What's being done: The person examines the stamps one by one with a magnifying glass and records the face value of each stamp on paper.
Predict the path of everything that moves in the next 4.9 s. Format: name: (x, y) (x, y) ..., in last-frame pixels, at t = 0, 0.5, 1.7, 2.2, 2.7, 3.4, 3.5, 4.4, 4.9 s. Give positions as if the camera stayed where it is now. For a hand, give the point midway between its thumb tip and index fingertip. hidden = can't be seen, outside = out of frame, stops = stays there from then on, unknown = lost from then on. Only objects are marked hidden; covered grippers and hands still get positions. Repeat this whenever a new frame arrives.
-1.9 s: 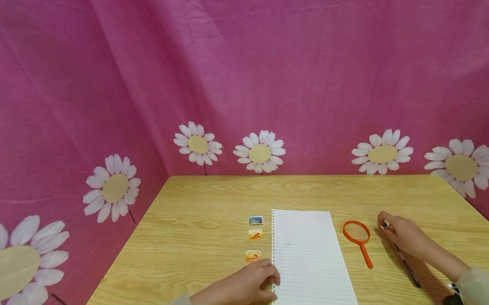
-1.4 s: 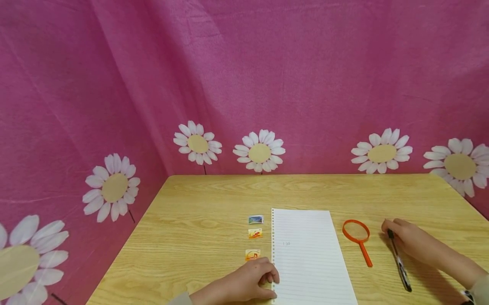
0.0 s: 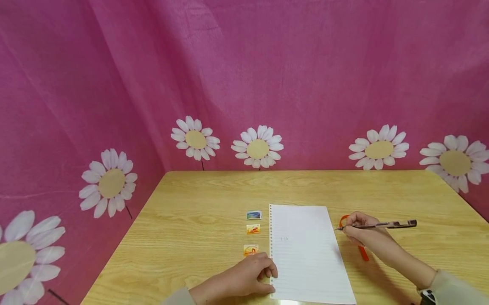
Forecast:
black pen: (377, 226) (344, 229) (330, 228) (329, 230) (328, 232) (329, 231) stops
right hand: (343, 225) (319, 233) (307, 232) stops

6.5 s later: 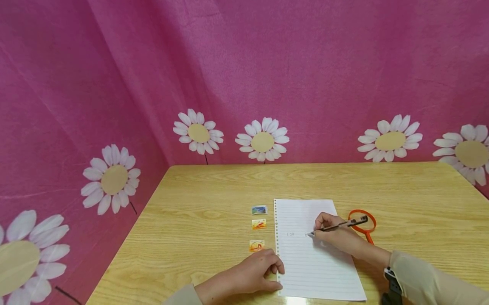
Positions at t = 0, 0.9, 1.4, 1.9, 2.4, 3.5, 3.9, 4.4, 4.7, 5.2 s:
black pen: (339, 225) (344, 225) (353, 224) (365, 223) (385, 222) (424, 218) (438, 218) (442, 218) (442, 218) (437, 222)
right hand: (315, 228) (318, 225) (324, 221) (333, 219) (350, 217) (384, 210) (395, 210) (400, 204) (398, 207) (403, 205)

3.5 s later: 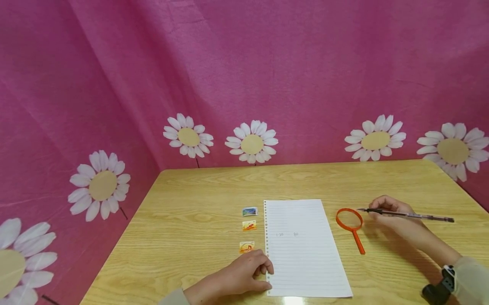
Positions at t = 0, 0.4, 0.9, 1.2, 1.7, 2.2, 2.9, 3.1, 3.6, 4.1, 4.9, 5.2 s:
black pen: (406, 214) (419, 214) (424, 214) (423, 214) (419, 218) (407, 225) (396, 228) (389, 233) stops
left hand: (273, 275) (273, 275) (273, 275) (273, 275) (273, 275) (273, 275) (273, 275) (273, 275) (272, 275) (272, 274) (260, 241) (251, 225)
right hand: (368, 208) (380, 207) (384, 202) (383, 204) (387, 202) (394, 199) (384, 198) (377, 203) (370, 210) stops

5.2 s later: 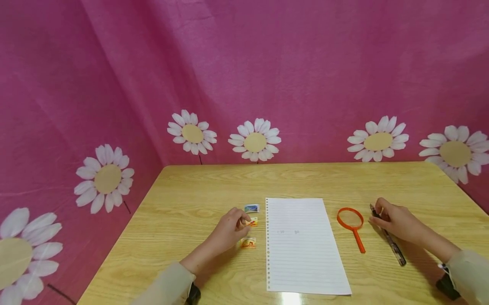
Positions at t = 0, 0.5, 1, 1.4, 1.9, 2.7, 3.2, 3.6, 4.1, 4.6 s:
orange magnifying glass: (354, 227) (354, 227) (354, 228) (354, 228) (355, 227) (352, 224) (342, 219) (332, 216) (321, 215) (311, 213)
left hand: (253, 222) (249, 208) stops
right hand: (370, 213) (365, 222) (357, 236) (356, 239) (360, 237) (360, 234) (351, 228) (344, 223) (333, 220) (322, 218)

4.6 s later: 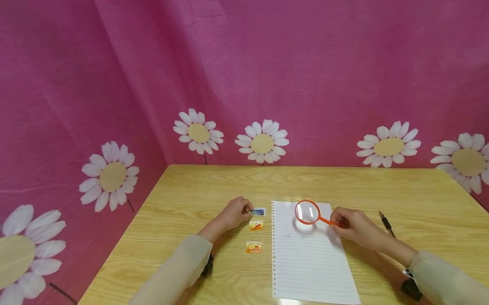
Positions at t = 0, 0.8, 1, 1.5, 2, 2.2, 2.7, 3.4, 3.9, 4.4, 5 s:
orange magnifying glass: (319, 218) (304, 215) (300, 214) (291, 213) (284, 213) (283, 213) (280, 213) stops
right hand: (330, 224) (316, 219) (313, 218) (304, 216) (297, 215) (296, 215) (293, 215) stops

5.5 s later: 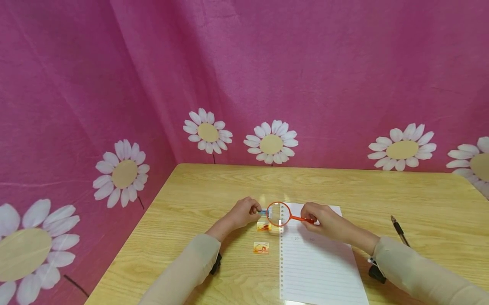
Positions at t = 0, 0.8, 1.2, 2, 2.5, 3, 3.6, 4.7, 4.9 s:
orange magnifying glass: (290, 217) (301, 217) (309, 218) (323, 219) (335, 219) (345, 220) (359, 222) (377, 225) (377, 226)
right hand: (304, 218) (315, 220) (322, 220) (336, 222) (348, 224) (357, 226) (371, 228) (388, 233) (389, 234)

